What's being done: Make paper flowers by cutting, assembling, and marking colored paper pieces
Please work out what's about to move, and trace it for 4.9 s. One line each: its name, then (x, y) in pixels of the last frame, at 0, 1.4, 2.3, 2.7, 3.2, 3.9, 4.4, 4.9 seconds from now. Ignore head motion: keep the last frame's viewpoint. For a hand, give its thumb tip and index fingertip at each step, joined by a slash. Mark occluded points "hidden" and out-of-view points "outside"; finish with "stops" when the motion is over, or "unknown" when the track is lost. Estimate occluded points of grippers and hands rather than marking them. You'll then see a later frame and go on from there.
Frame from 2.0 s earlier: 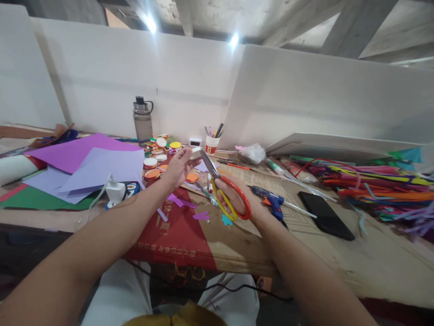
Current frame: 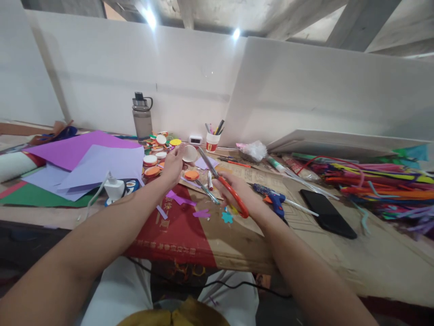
left hand: (186, 142)/(189, 150) (196, 150)/(196, 157) (196, 149)/(195, 158) (197, 149)/(196, 157) (197, 148)/(195, 159) stops
right hand: (212, 181)/(212, 181) (222, 181)/(217, 172) stops

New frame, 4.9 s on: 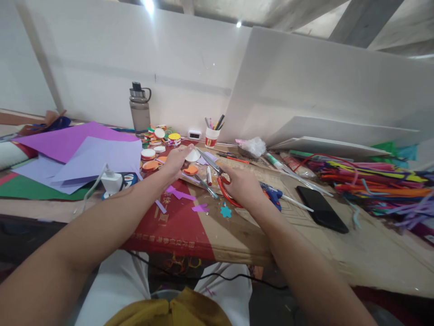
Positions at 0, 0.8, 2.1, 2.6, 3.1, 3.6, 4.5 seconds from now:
scissors with red and yellow handles: (222, 176) (223, 177) (232, 189) stops
white paper cup base: (193, 155) (190, 152) (209, 161) (209, 147) (204, 167) (202, 169) (204, 161)
orange-topped round paper piece: (191, 169) (191, 169) (191, 169) (191, 169) (194, 170) (193, 169) (195, 161)
left hand: (195, 144)/(191, 154) (193, 142)/(192, 149) (212, 164)/(208, 158) (197, 140)/(199, 153) (191, 169)/(187, 167) (190, 169)/(189, 167) (193, 159)/(189, 160)
right hand: (223, 178)/(218, 167) (221, 176)/(217, 167) (216, 161)/(216, 158) (204, 157)/(205, 138) (201, 176)/(202, 162) (199, 177)/(200, 162) (201, 170)/(206, 154)

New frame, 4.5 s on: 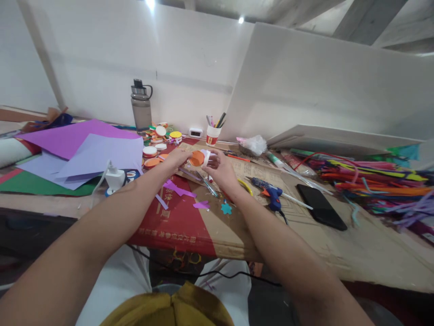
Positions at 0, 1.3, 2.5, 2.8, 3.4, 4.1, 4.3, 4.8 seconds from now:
white paper cup base: (205, 158) (213, 156) (213, 154) (215, 151) (219, 149) (215, 153) stops
orange-topped round paper piece: (197, 158) (207, 155) (206, 155) (208, 152) stops
left hand: (194, 157)/(190, 158) (209, 162)/(211, 155) (213, 159)/(211, 158) (211, 150)/(214, 154) (211, 149)/(213, 156) (211, 149)/(214, 156) (213, 150)/(215, 156) (215, 155)/(218, 154)
right hand: (202, 168)/(207, 152) (210, 164)/(213, 148) (211, 161)/(213, 146) (214, 157)/(217, 142) (218, 153)/(219, 144) (214, 158)/(218, 144) (214, 157)/(217, 144) (212, 158)/(215, 141)

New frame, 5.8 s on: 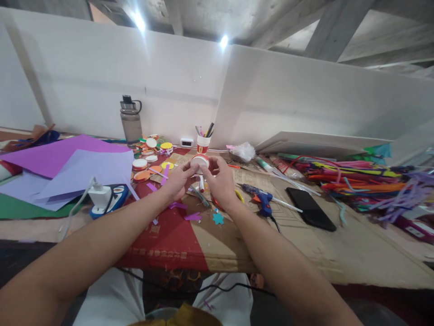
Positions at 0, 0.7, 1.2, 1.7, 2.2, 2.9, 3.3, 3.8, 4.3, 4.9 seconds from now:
white marker with red end: (201, 184) (201, 184) (201, 184) (201, 184) (201, 184) (201, 184) (201, 184) (201, 184) (208, 178) (221, 165)
left hand: (200, 164)/(201, 162) (206, 172)/(205, 166) (205, 171)/(204, 167) (200, 165)/(202, 163) (200, 165)/(201, 161) (201, 167)/(201, 162) (201, 167)/(200, 164) (197, 162)/(195, 160) (195, 160)/(191, 157) (195, 162)/(193, 156)
right hand: (202, 166)/(205, 161) (205, 164)/(207, 165) (203, 166)/(205, 165) (203, 167)/(205, 162) (207, 164)/(210, 158) (208, 165)/(210, 162) (206, 166)/(207, 164) (208, 163)/(206, 160) (200, 174)/(201, 176) (210, 162)/(210, 158)

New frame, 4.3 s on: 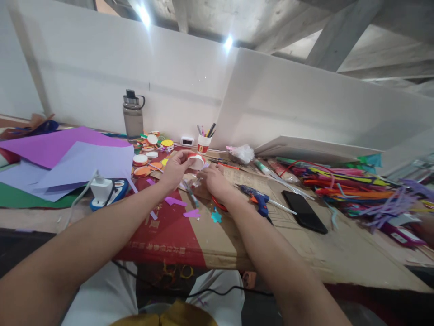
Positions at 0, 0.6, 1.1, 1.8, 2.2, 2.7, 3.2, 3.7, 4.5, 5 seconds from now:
white marker with red end: (210, 176) (225, 165) (222, 165) (221, 166) (222, 166) (226, 165) (226, 165) (226, 165) (204, 190) (204, 196)
left hand: (197, 158)/(194, 155) (197, 160)/(196, 154) (202, 163)/(200, 158) (202, 164)/(201, 160) (202, 164)/(201, 160) (202, 164)/(201, 159) (201, 162)/(200, 158) (201, 163)/(200, 158) (191, 156)/(189, 152) (203, 164)/(203, 161)
right hand: (200, 172)/(202, 174) (213, 160)/(213, 157) (211, 162)/(210, 161) (210, 162)/(210, 162) (210, 163)/(210, 163) (214, 162)/(213, 162) (215, 161)/(214, 161) (214, 161)/(214, 162) (208, 192)/(201, 193) (206, 167)/(207, 168)

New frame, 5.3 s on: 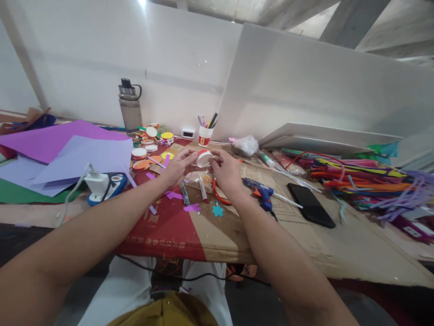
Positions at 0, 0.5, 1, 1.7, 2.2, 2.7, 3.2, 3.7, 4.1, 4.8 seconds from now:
scissors with red and yellow handles: (220, 191) (220, 191) (220, 191) (220, 191) (220, 191) (220, 191) (220, 191) (220, 191) (219, 186) (204, 160)
white paper cup base: (205, 159) (203, 162) (206, 160) (211, 158) (206, 165) (205, 170) (201, 155) (197, 148) (192, 146) (178, 137)
orange-topped round paper piece: (203, 155) (202, 158) (190, 159) (183, 166) hidden hidden hidden hidden hidden (176, 168)
left hand: (201, 153)/(200, 156) (202, 156)/(203, 155) (189, 147)/(194, 153) (184, 158)/(183, 165) (196, 145)/(203, 165) (202, 156)/(209, 169) (195, 146)/(202, 152) (191, 144)/(194, 146) (184, 143)/(187, 144) (174, 134)/(173, 139)
right hand: (210, 159)/(208, 152) (210, 160)/(211, 162) (213, 160)/(215, 161) (213, 156)/(216, 154) (209, 158)/(208, 157) (204, 162)/(204, 160) (206, 158)/(204, 157) (217, 155)/(217, 163) (214, 187)/(223, 183) (206, 162)/(207, 151)

